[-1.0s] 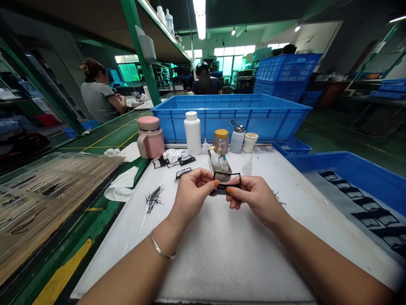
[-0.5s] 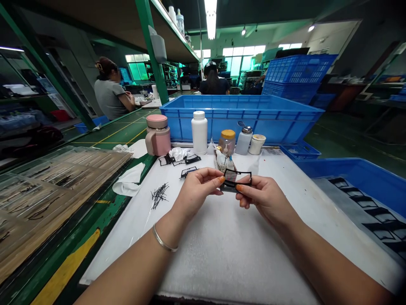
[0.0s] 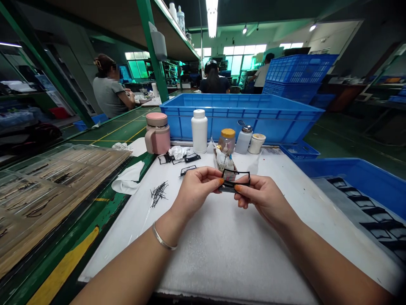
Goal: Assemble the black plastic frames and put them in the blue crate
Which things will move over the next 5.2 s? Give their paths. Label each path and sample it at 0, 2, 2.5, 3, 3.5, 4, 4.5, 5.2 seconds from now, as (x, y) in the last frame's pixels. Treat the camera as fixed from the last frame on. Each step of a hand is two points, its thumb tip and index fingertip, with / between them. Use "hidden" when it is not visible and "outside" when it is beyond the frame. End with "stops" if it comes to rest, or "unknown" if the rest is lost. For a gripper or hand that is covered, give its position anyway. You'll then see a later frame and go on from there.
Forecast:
black plastic frame with clear window: (235, 180) (232, 184) (235, 181) (237, 178) (231, 173) (233, 180) (234, 180) (237, 180)
right hand: (234, 185)/(234, 188) (243, 173)/(239, 181) unknown

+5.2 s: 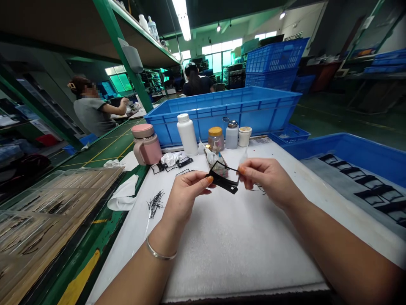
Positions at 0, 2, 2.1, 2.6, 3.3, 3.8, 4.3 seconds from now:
black plastic frame with clear window: (224, 177) (218, 171) (225, 174) stops
translucent glue squeeze bottle: (244, 158) (259, 149) (265, 152) (260, 168) stops
right hand: (241, 166)/(242, 173) (269, 149)/(269, 152) (266, 151)/(263, 151) (249, 171)/(250, 165) stops

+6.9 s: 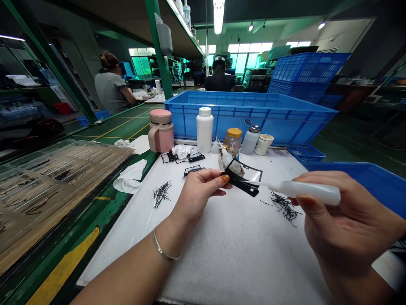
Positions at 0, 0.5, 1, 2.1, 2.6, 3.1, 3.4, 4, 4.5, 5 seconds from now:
black plastic frame with clear window: (243, 177) (243, 177) (243, 178) (243, 178) (244, 178) (242, 175) (231, 166) (229, 164) (223, 160) (216, 155)
translucent glue squeeze bottle: hidden hidden (306, 192) hidden hidden (300, 199) (268, 205) (284, 169) (283, 170) (282, 172)
left hand: (230, 175)/(231, 177) (230, 175)/(231, 177) (231, 175)/(231, 176) (230, 175)/(231, 177) (231, 175)/(231, 177) (229, 174)/(229, 175) (219, 165)/(218, 166) (217, 164)/(216, 165) (211, 162)/(212, 161) (205, 159)/(207, 158)

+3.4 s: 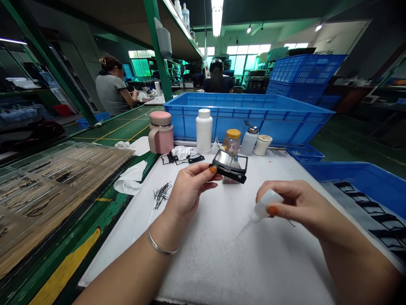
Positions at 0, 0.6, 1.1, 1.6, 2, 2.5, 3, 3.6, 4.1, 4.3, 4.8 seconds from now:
black plastic frame with clear window: (230, 167) (228, 165) (222, 161) (215, 156) (220, 158) (235, 169) (236, 170) (233, 169) (232, 169) (222, 159) (207, 151)
translucent glue squeeze bottle: (266, 205) (283, 169) (281, 171) (279, 173) (279, 173) (279, 173) (279, 173) (279, 173) (279, 173) (279, 173) hidden
thin metal rod: hidden hidden hidden hidden (267, 167) (262, 157) (261, 157) (260, 160) (266, 159) (278, 150) (237, 159)
left hand: (218, 166)/(217, 167) (216, 165)/(215, 166) (210, 163)/(211, 162) (205, 160)/(206, 159) (208, 162)/(208, 160) (222, 170)/(224, 169) (223, 170)/(225, 170) (221, 169)/(222, 167) (219, 169)/(221, 167) (211, 163)/(209, 161) (196, 156)/(195, 154)
right hand: (266, 206)/(264, 207) (274, 175)/(276, 169) (265, 160)/(268, 153) (234, 157)/(231, 158) (292, 138)/(287, 145) (288, 144)/(281, 147) (285, 144)/(281, 146) (285, 143)/(281, 147) (293, 140)/(290, 144) (310, 136)/(306, 141) (248, 149)/(247, 152)

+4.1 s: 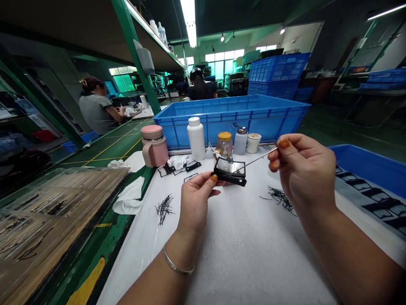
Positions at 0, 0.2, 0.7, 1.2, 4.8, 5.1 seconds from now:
black plastic frame with clear window: (230, 172) (219, 164) (202, 158) (234, 178) hidden hidden
thin metal rod: (259, 158) (268, 148) (233, 161) hidden hidden hidden
left hand: (218, 174)/(219, 172) (209, 170)/(206, 168) (194, 165)/(192, 163) (220, 179)/(217, 174) (188, 177)/(188, 176) (187, 187)/(191, 179)
right hand: (279, 138)/(277, 142) (293, 132)/(291, 136) (242, 151)/(241, 153) (246, 156)/(244, 157) unknown

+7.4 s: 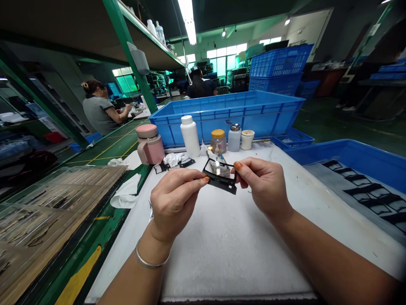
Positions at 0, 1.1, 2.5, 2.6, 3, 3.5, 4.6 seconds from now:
black plastic frame with clear window: (220, 175) (222, 177) (228, 181) (226, 181) (219, 186) (250, 148) (234, 162)
left hand: (203, 183)/(210, 183) (203, 187)/(212, 187) (209, 176)/(208, 169) (209, 176)/(210, 175) (209, 177)/(208, 177) (212, 177)/(210, 175) (237, 199)/(250, 201)
right hand: (235, 163)/(234, 177) (236, 163)/(234, 176) (234, 163)/(239, 176) (231, 165)/(236, 178) (225, 169)/(229, 181) (264, 140)/(261, 148) (245, 150)/(244, 160)

